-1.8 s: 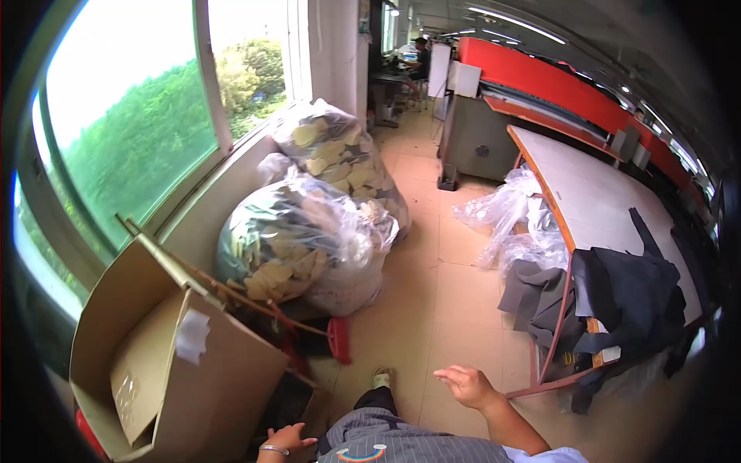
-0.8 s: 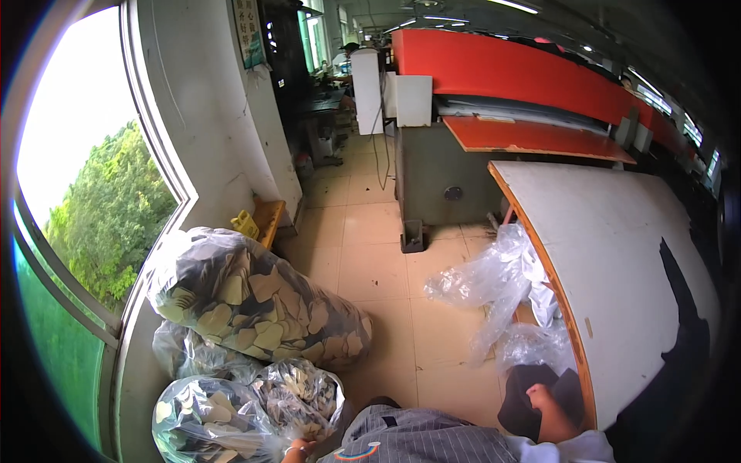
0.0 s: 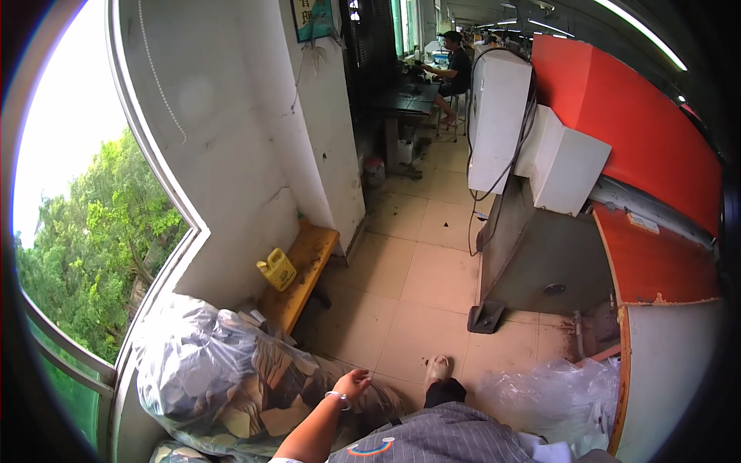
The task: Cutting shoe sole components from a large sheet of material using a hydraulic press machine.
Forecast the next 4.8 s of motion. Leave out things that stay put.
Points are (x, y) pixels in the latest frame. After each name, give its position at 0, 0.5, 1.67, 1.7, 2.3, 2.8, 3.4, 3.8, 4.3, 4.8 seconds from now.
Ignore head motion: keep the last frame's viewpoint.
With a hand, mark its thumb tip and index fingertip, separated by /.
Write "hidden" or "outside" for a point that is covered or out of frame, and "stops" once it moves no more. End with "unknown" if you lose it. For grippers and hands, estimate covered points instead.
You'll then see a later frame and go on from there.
left hand: (370, 379)/(366, 372) (361, 320)/(356, 321) unknown
right hand: (501, 429)/(497, 425) (462, 267)/(475, 266) (441, 164)/(443, 166) (442, 158)/(443, 161) (477, 113)/(478, 116) (563, 90)/(566, 92) (605, 123)/(608, 126) (609, 121)/(611, 124) (607, 119)/(610, 120) (626, 133)/(624, 136)

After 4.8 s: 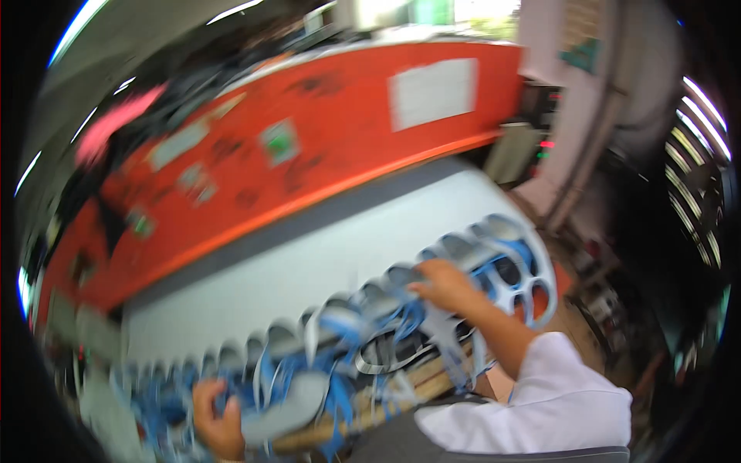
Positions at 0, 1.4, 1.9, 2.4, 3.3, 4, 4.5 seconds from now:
sole-shaped metal cutting die: (391, 351) (426, 353) (325, 308) (287, 291) (320, 305) (327, 296) (198, 320)
large white and blue foam sheet: (324, 284) (324, 284) (324, 284) (296, 289) (276, 311) (224, 326) (224, 326)
left hand: (230, 405)/(221, 391) (316, 409)/(305, 403) (174, 396)/(171, 394) (156, 373)/(149, 374) (164, 372)/(158, 374) (137, 369)/(132, 362) (164, 378)/(160, 369)
right hand: (409, 291)/(418, 275) (447, 370)/(448, 366) (316, 358)/(313, 347) (294, 287)/(300, 273) (400, 277)/(416, 266) (301, 334)/(287, 304) (161, 345)/(169, 326)

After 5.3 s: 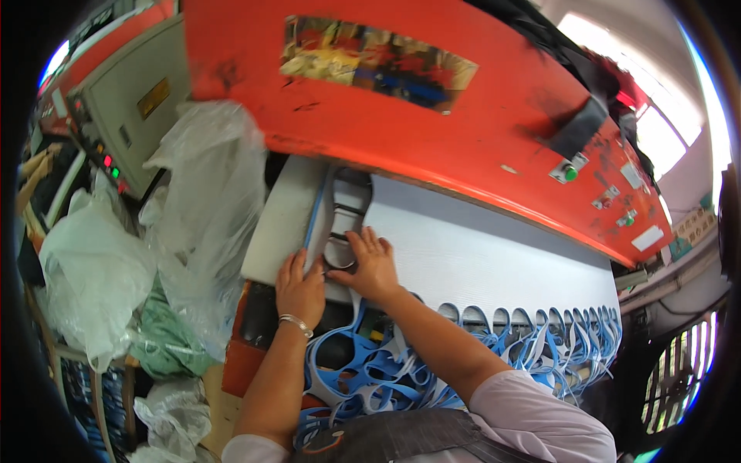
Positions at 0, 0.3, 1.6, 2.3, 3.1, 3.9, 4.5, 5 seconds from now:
sole-shaped metal cutting die: (347, 218) (304, 215) hidden hidden hidden (333, 246) stops
green and yellow hammer: (374, 333) (374, 333) (374, 333) (374, 333) (374, 333) (378, 309) (389, 390) outside
left hand: (319, 281)/(319, 261) (280, 262)/(280, 240) (523, 269)/(521, 264) (573, 219)/(564, 219) (465, 357)/(448, 355) (462, 402)/(447, 394) (347, 410)/(328, 372) (343, 401)/(322, 369)
right hand: (332, 273)/(350, 233) (321, 271)/(331, 208) (610, 228)/(618, 223) (627, 226)/(636, 230) (627, 225)/(637, 228) (381, 320)/(384, 309) (394, 388)/(404, 375) (639, 373)/(672, 252)

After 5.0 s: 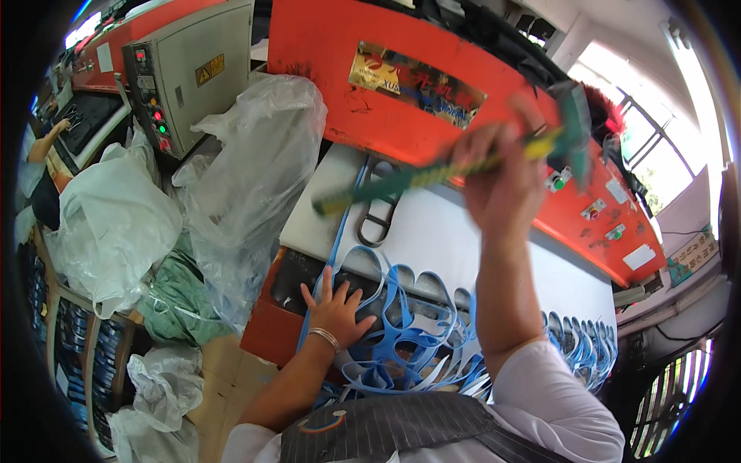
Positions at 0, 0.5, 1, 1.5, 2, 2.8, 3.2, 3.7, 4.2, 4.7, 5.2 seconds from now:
sole-shaped metal cutting die: (380, 204) (380, 204) (380, 204) (380, 204) (380, 204) (377, 193) (379, 197) (402, 184) (466, 229) (440, 228) (467, 241)
green and yellow hammer: (475, 162) (424, 275) (425, 260) (445, 222) (456, 342) (445, 327) stops
white foam sole cutout: hidden hidden hidden hidden hidden hidden hidden (370, 219) (393, 178) (365, 177) (383, 186)
left hand: (373, 320)/(359, 292) (365, 314)/(357, 300) (350, 303)/(344, 288) (331, 255)/(323, 237) (376, 247)/(366, 231) (379, 229)/(366, 226) (370, 243)/(347, 204) (369, 244)/(362, 221) (394, 194)/(391, 176) (382, 175)/(387, 161) (381, 206)/(388, 192)
right hand: (515, 122)/(516, 98) (415, 273)/(424, 270) (418, 265)/(427, 260) (432, 228)/(442, 228) (442, 353)/(447, 333) (368, 194)/(362, 190) (371, 200)/(370, 198) (400, 172)/(396, 168) (467, 200)/(471, 203) (456, 213)/(454, 216) (472, 302)/(480, 258)

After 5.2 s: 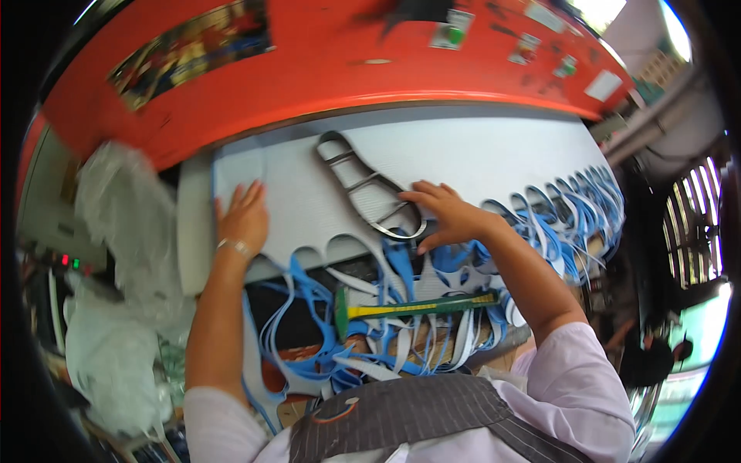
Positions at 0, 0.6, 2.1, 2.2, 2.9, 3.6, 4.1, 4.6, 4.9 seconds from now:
sole-shaped metal cutting die: (370, 185) (286, 208) hidden hidden hidden (277, 227) (270, 226) (285, 224) (296, 230)
white foam sole cutout: (241, 197) (237, 232) stops
left hand: (258, 214)/(257, 191) (269, 242)/(267, 215) (548, 116)/(531, 128) (550, 121)/(532, 133) (455, 309)/(436, 313) (314, 279)/(307, 272) (317, 278)/(314, 280) (319, 277)/(312, 275) (330, 284)/(279, 257)
right hand: (418, 253)/(398, 196) (318, 266)/(318, 214) (601, 88)/(607, 97) (600, 89)/(607, 96) (626, 89)/(631, 74) (328, 278)/(319, 273) (327, 275)/(319, 269) (288, 225)/(255, 214) (285, 229)/(271, 220)

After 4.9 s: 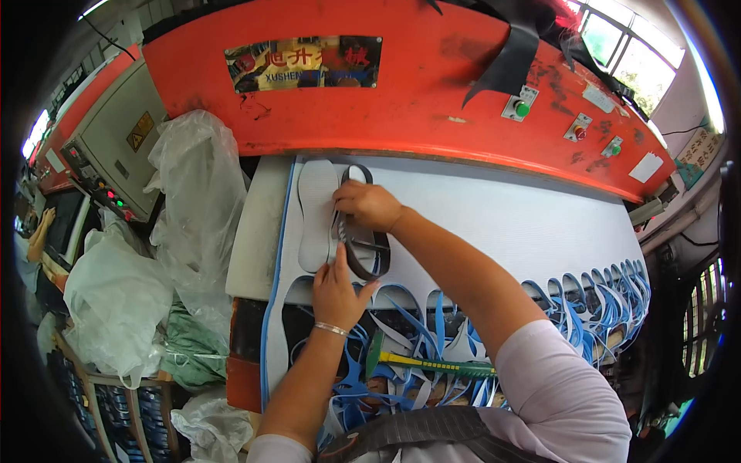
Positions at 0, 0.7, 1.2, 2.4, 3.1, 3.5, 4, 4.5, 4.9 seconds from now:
sole-shaped metal cutting die: (362, 223) (406, 218) (395, 208) (422, 220) (422, 220) (422, 220) (422, 220) (399, 217) (395, 202)
left hand: (373, 283)/(338, 242) (367, 196)/(369, 180) (362, 187)/(366, 174) (539, 208)/(532, 198) (477, 340)/(460, 346) (484, 342)/(468, 345) (428, 278)/(428, 267) (401, 283)/(399, 280) (408, 275)/(406, 273)
right hand: (349, 221)/(340, 209) (425, 204)/(426, 184) (399, 288)/(409, 228) (639, 183)/(636, 179) (649, 184)/(655, 194) (632, 193)/(643, 171) (425, 259)/(418, 241) (410, 279)/(410, 275) (413, 269)/(415, 262)

